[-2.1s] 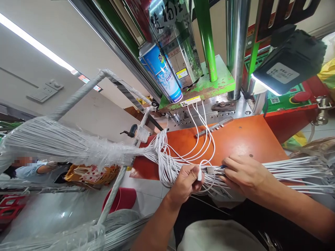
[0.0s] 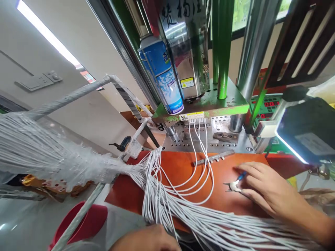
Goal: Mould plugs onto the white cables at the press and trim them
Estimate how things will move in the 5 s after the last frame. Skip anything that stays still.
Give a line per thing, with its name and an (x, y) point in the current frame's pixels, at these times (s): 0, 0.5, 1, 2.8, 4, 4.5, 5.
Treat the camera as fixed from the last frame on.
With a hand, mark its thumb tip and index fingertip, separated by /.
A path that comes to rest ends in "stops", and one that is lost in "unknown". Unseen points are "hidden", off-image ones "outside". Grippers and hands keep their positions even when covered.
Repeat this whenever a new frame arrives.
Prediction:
metal plug holder bar: hidden hidden (211, 124) (221, 174) stops
bunch of white cables: (204, 162) (204, 149) hidden (200, 187) (179, 171) hidden hidden

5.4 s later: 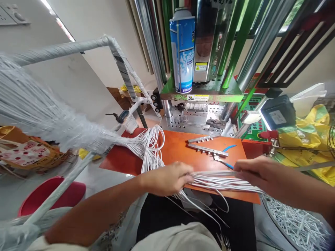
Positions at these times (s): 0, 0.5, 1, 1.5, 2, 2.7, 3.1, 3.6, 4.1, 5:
metal plug holder bar: (208, 150) (208, 150) (205, 151) (201, 153) (204, 152) (203, 154) (204, 153) (204, 153) (203, 153) (199, 154)
bunch of white cables: (212, 174) (202, 188) (188, 175) (190, 178) (191, 176) (189, 181) (189, 179) (190, 180) (188, 177) (190, 186)
left hand: (203, 186)/(196, 190) (217, 181)/(212, 192) (203, 154)/(197, 160) (209, 162)/(203, 168) (206, 158)/(203, 166) (204, 158)/(202, 165) (198, 154)/(197, 160) (200, 152)/(199, 159) (196, 150)/(193, 156) (205, 166)/(203, 169)
right hand: (229, 176)/(237, 184) (212, 166)/(212, 171) (221, 155)/(219, 155) (210, 162)/(209, 162) (213, 162)/(210, 162) (212, 165)/(209, 166) (212, 163)/(212, 165) (212, 164)/(210, 163) stops

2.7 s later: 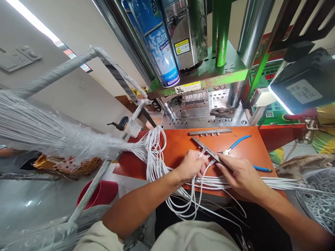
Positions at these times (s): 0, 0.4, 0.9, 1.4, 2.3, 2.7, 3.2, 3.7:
bunch of white cables: (197, 181) (197, 180) (198, 180) (195, 177) (198, 186) (204, 173) (197, 130) (199, 124)
left hand: (209, 156)/(208, 165) (202, 152)/(201, 159) (203, 150)/(203, 158) (199, 148)/(196, 156) (211, 166)/(210, 169) (219, 189)/(213, 167) (200, 110)/(198, 115) (194, 107)/(198, 103)
right hand: (218, 164)/(216, 165) (219, 162)/(220, 164) (219, 163)/(217, 161) (218, 164)/(216, 162) (219, 164)/(214, 159) (224, 159)/(219, 155) unknown

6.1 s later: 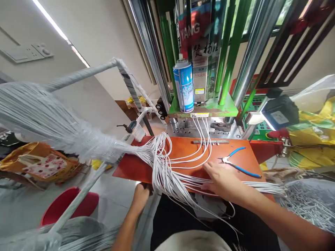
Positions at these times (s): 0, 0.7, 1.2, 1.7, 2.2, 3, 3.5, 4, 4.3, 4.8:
metal plug holder bar: (210, 143) (210, 143) (210, 143) (210, 143) (210, 143) (222, 162) stops
bunch of white cables: hidden (203, 176) (210, 177) (218, 194) (212, 186) (210, 190) (212, 189) (207, 187) (211, 188) (213, 188)
right hand: (209, 183)/(209, 177) (215, 179)/(215, 181) (217, 175)/(216, 176) unknown

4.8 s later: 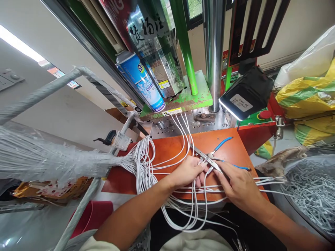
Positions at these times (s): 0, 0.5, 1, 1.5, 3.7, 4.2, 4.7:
metal plug holder bar: (208, 160) (207, 159) (207, 159) (208, 161) (200, 168) (204, 169) (204, 169)
left hand: (208, 161)/(205, 170) (198, 157)/(197, 165) (199, 159)/(197, 167) (200, 160)/(199, 169) (184, 115)/(185, 117) (184, 117)/(186, 119) (181, 116)/(185, 119)
right hand: (217, 170)/(210, 163) (217, 170)/(211, 162) (218, 169)/(211, 162) (218, 171)/(209, 161) (215, 178)/(209, 167) (190, 105)/(194, 106) (182, 99)/(185, 99)

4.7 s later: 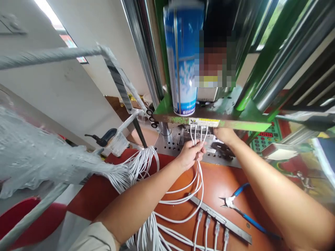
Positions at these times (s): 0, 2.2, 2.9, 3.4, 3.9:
metal plug holder bar: (220, 219) (220, 219) (215, 196) (206, 129) hidden
bunch of white cables: (199, 160) (194, 208) hidden hidden hidden
bunch of white cables: (210, 240) (210, 240) (213, 236) (203, 160) (206, 161)
left hand: (206, 143)/(206, 145) (193, 207)/(201, 201) outside/(217, 221) (213, 159)/(206, 158) (200, 142)/(200, 135)
right hand: (206, 121)/(207, 121) (278, 248)/(270, 226) (238, 206)/(233, 205) (208, 122)/(209, 122) unknown

